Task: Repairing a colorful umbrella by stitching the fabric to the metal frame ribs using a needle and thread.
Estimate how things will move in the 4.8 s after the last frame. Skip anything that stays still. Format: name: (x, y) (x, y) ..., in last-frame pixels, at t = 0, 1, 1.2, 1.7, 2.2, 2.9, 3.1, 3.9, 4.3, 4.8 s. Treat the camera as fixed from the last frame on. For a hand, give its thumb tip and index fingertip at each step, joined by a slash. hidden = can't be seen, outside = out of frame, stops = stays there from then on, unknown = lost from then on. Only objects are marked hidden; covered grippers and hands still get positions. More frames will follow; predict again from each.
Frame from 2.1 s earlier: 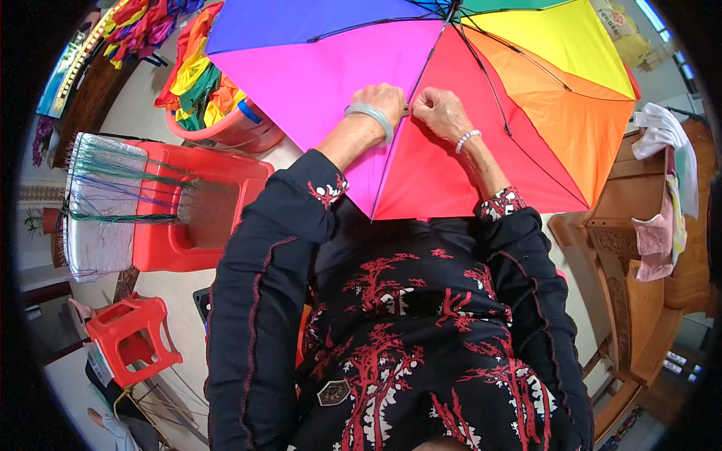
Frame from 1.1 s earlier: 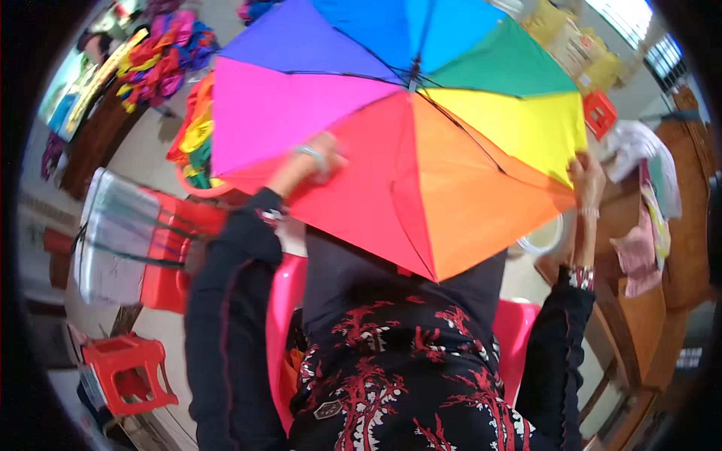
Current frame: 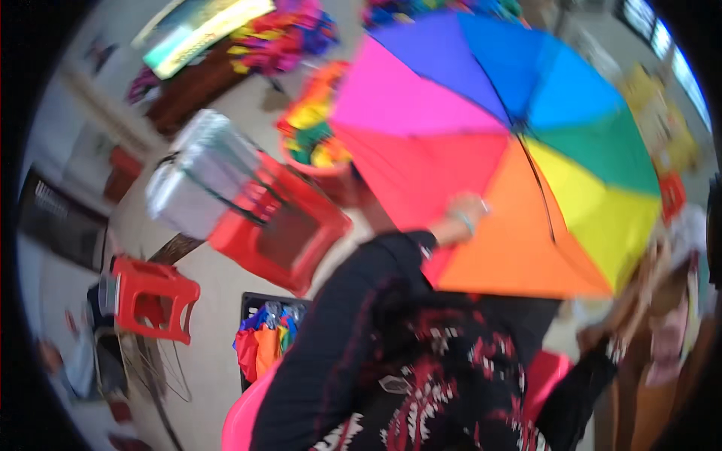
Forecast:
small blue thread snips: (466, 194) (463, 209) (460, 205) (456, 200) (449, 202) (441, 198) (442, 196) (447, 195) (441, 192) (451, 196)
sewing needle with thread: hidden (498, 214) (491, 207) (509, 213) (498, 216) (472, 217) hidden hidden hidden hidden
left hand: (473, 216)/(472, 216) (472, 217)/(470, 225) (472, 214)/(469, 221) (465, 208)/(463, 217) (464, 208)/(462, 214) (454, 205)/(453, 208) (454, 203)/(452, 207) (457, 202)/(456, 209) (454, 201)/(453, 207) (463, 207)/(462, 214)
right hand: (654, 238)/(648, 234) (499, 215)/(498, 221) (499, 210)/(499, 212) (484, 213)/(482, 212) (470, 216)/(469, 216) (481, 218)/(476, 225) (481, 212)/(476, 217) (476, 217)/(471, 218) (475, 218)/(469, 218) (471, 213)/(467, 214)

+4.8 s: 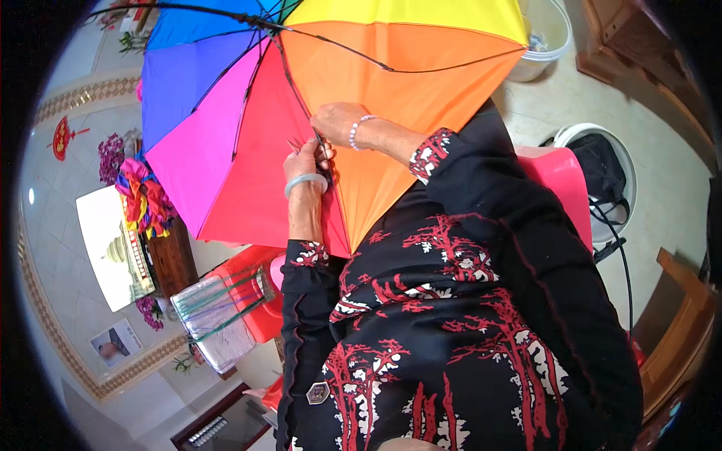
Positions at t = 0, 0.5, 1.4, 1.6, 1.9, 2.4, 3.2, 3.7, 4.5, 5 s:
rainbow umbrella: (275, 32) (272, 36) (268, 37) (269, 38) (268, 37) (270, 37) (271, 35) (271, 36) (272, 48) (271, 54)
sewing needle with thread: hidden (328, 131) (325, 136) (325, 137) (324, 139) (324, 139) (323, 138) (321, 137) (329, 129) (315, 111)
right hand: (329, 131)/(331, 133) (326, 111)/(332, 106) (324, 132)/(329, 130) (322, 132)/(329, 129) (328, 130)/(333, 136) (331, 133)/(336, 137) (329, 134)/(336, 138) (326, 132)/(333, 138) (331, 119)/(337, 124) (316, 104)/(322, 107)

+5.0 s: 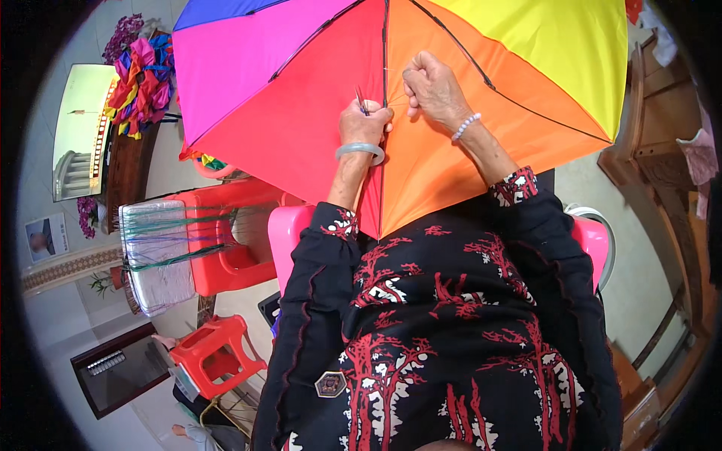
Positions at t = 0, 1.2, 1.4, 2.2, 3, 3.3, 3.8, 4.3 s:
small blue thread snips: (362, 106) (357, 98) (357, 101) (377, 93) (361, 94) (359, 95) (367, 94) (381, 89)
sewing needle with thread: (403, 78) (385, 103) (383, 105) (427, 77) (385, 103) (384, 100) (389, 103) (414, 73)
left hand: (388, 109)/(382, 113) (381, 98)/(378, 104) (381, 98)/(380, 103) (383, 102)/(368, 101) (383, 95)/(377, 102) (381, 100)/(374, 105) (382, 101)/(377, 108) (383, 99)/(376, 101)
right hand: (409, 73)/(411, 78) (394, 102)/(395, 101) (387, 106)/(390, 104) (430, 73)/(435, 79) (391, 104)/(397, 107) (390, 101)/(395, 102) (394, 96)/(394, 100) (422, 67)/(421, 73)

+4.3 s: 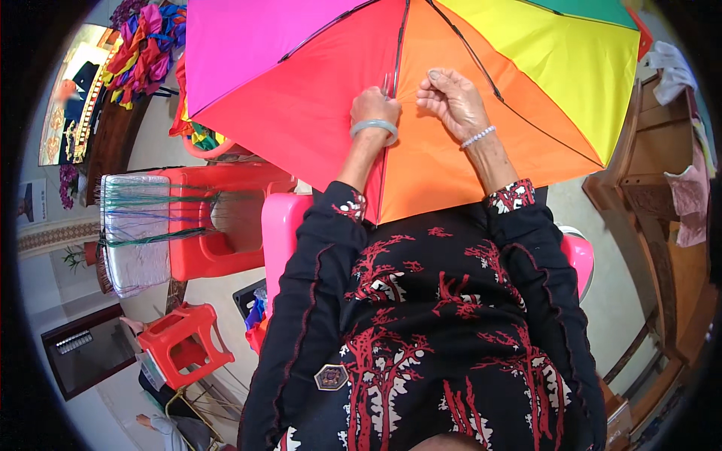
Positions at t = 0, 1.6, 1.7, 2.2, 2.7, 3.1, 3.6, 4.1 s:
rainbow umbrella: (408, 3) outside outside outside outside outside outside outside
small blue thread snips: (387, 88) (389, 112) (391, 108) (400, 122) (331, 82) (386, 85) (394, 81) (389, 99)
sewing needle with thread: (426, 77) hidden hidden hidden hidden hidden hidden (450, 40)
left hand: (388, 98)/(380, 100) (379, 106)/(374, 114) (381, 107)/(375, 114) (392, 123)/(379, 123) (320, 83)/(307, 84) (394, 101)/(386, 108) (385, 93)/(380, 95) (389, 111)/(386, 111)
right hand: (436, 72)/(433, 77) (404, 104)/(410, 106) (402, 102)/(409, 104) (412, 73)/(414, 75) (636, 75)/(636, 76) (594, 68)/(595, 70) (608, 74)/(609, 75) (458, 24)/(456, 34)

